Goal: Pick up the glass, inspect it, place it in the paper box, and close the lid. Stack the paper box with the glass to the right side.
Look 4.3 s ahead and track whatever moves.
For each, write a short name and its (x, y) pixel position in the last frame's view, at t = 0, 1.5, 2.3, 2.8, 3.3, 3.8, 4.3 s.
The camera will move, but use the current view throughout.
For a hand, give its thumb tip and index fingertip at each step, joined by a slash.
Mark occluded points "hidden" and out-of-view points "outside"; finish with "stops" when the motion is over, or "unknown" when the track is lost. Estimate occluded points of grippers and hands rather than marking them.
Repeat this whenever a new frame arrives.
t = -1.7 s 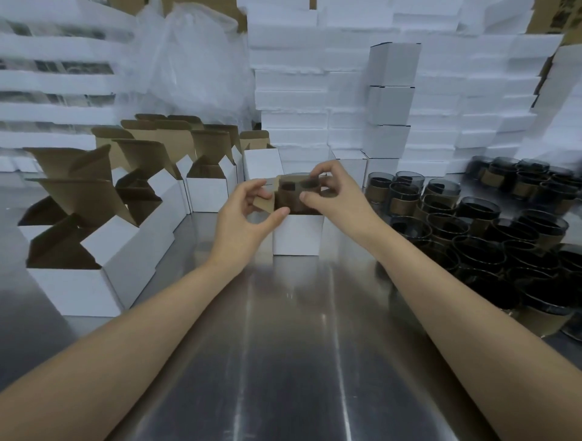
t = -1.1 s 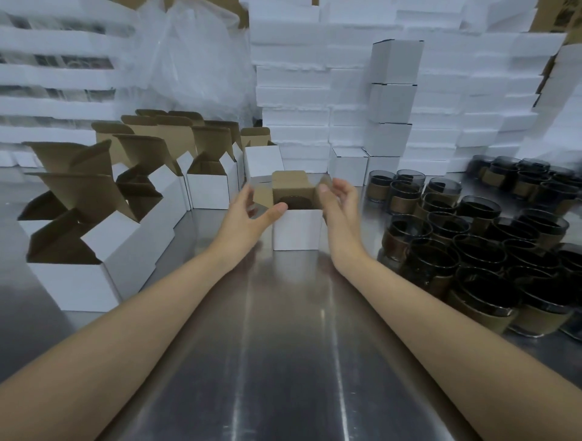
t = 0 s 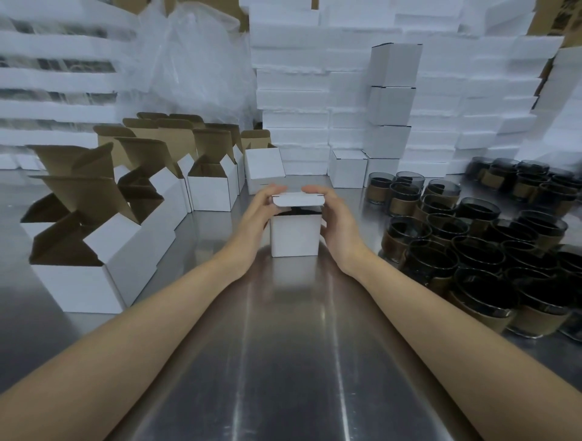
white paper box: (296, 229) (289, 226) (303, 196) (339, 139) (349, 138) stops
left hand: (282, 206)/(292, 189) (276, 201)/(284, 200) (304, 211)/(273, 172) (341, 152)/(313, 119) (338, 146)/(335, 130) (360, 174)/(357, 150) (344, 166)/(334, 136)
right hand: (316, 194)/(301, 191) (305, 204)/(292, 199) (329, 186)/(333, 188) (335, 189)/(331, 183) (328, 195)/(319, 193) (334, 186)/(330, 186) (330, 193)/(333, 180)

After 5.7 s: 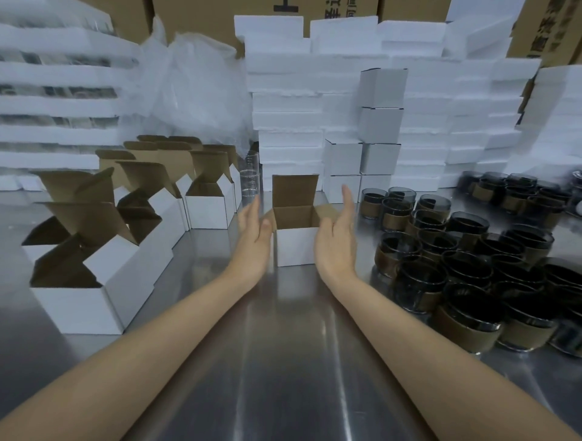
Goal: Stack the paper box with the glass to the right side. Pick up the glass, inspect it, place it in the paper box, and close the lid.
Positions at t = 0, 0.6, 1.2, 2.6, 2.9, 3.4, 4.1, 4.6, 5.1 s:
white paper box: (296, 238) (291, 238) (291, 244) (251, 210) stops
dark glass with brown sleeve: (397, 253) (397, 253) (397, 253) (352, 240) (294, 241) (304, 230) (294, 224) (294, 223) (295, 228)
left hand: (267, 215)/(263, 194) (300, 241)/(273, 202) (297, 250)/(275, 213) (259, 234)/(248, 202) (249, 234)/(247, 199) (289, 247)/(295, 213) (289, 245)/(287, 203) (291, 241)/(280, 194) (291, 244)/(287, 199)
right hand: (329, 217)/(336, 188) (288, 222)/(298, 215) (284, 227)/(308, 216) (310, 245)/(305, 215) (325, 247)/(308, 222) (293, 234)/(318, 206) (287, 245)/(303, 199) (289, 239)/(306, 208) (291, 234)/(294, 218)

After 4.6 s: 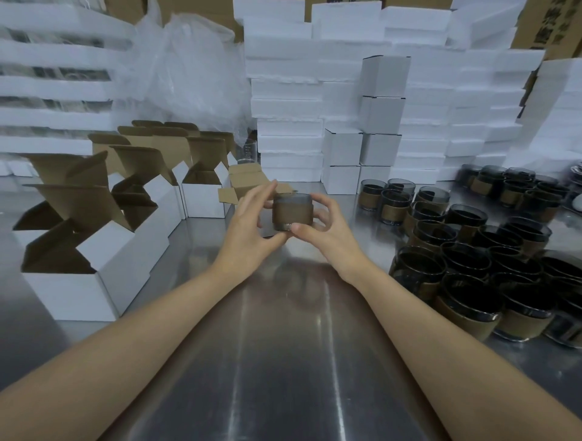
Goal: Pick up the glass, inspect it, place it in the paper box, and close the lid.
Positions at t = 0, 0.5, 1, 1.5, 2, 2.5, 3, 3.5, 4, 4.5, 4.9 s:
white paper box: (248, 193) (248, 193) (248, 193) (248, 193) (248, 193) (248, 193) (248, 193) (248, 193) (248, 193) (296, 233) (292, 239)
dark glass with brown sleeve: (293, 212) (294, 217) (294, 217) (293, 216) (295, 212) (296, 215) (296, 207) (294, 211) (295, 212) (317, 184) (294, 209)
left hand: (290, 231)/(279, 182) (289, 234)/(287, 187) (295, 238)/(288, 186) (293, 238)/(287, 181) (282, 230)/(283, 185) (284, 233)/(289, 187) (301, 232)/(286, 183) (301, 228)/(286, 183) (290, 228)/(268, 176) (300, 230)/(288, 229) (303, 237)/(267, 183)
right hand: (287, 229)/(305, 198) (290, 224)/(293, 208) (305, 210)/(286, 209) (296, 216)/(284, 211) (293, 232)/(301, 196) (288, 236)/(305, 197) (302, 209)/(297, 202) (310, 199)/(275, 226) (298, 212)/(288, 202) (311, 193)/(332, 166) (297, 219)/(304, 191)

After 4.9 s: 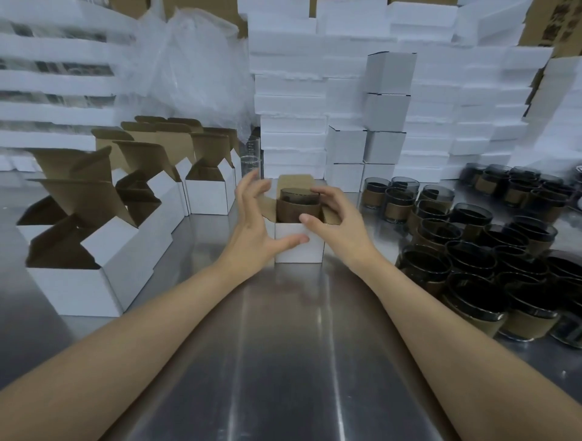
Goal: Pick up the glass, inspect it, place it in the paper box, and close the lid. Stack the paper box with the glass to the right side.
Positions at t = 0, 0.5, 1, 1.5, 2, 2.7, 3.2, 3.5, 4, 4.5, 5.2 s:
white paper box: (298, 236) (298, 226) (294, 229) (293, 229) (292, 230) (293, 230) (292, 229) (298, 221) (302, 182) (317, 172) (320, 170)
left hand: (307, 234)/(271, 180) (296, 221)/(275, 187) (283, 207)/(292, 205) (275, 208)/(284, 195) (286, 209)/(289, 197) (281, 200)/(290, 199) (279, 209)/(293, 199) (298, 226)/(286, 190) (294, 191)/(275, 189) (292, 184)/(293, 166) (257, 190)/(262, 168)
right hand: (301, 216)/(308, 188) (313, 203)/(336, 187) (291, 223)/(297, 203) (290, 227)/(311, 192) (306, 202)/(305, 196) (304, 204)/(299, 203) (294, 221)/(289, 212) (308, 216)/(300, 203) (323, 225)/(321, 200) (315, 231)/(306, 213) (315, 229)/(306, 217)

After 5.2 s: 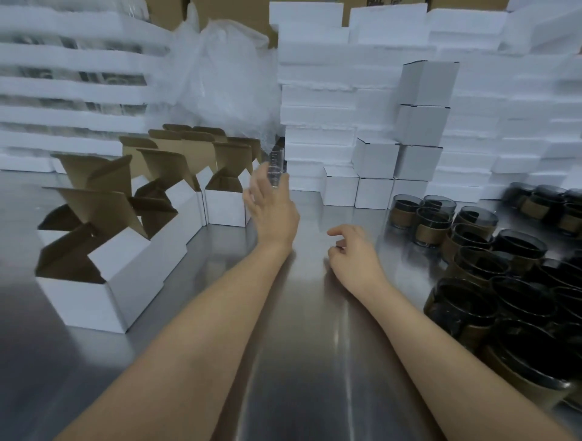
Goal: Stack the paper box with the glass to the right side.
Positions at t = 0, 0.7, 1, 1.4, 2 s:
white paper box: (227, 198) (312, 215) (328, 241) (321, 242) (309, 237)
left hand: (277, 203)/(283, 180) (304, 236)/(313, 190) (326, 244)/(333, 200) (329, 229)/(316, 197) (322, 228)/(288, 200)
right hand: (336, 249)/(327, 235) (339, 212)/(337, 195) (333, 217)/(346, 199) (349, 218)/(350, 196) (320, 230)/(323, 232)

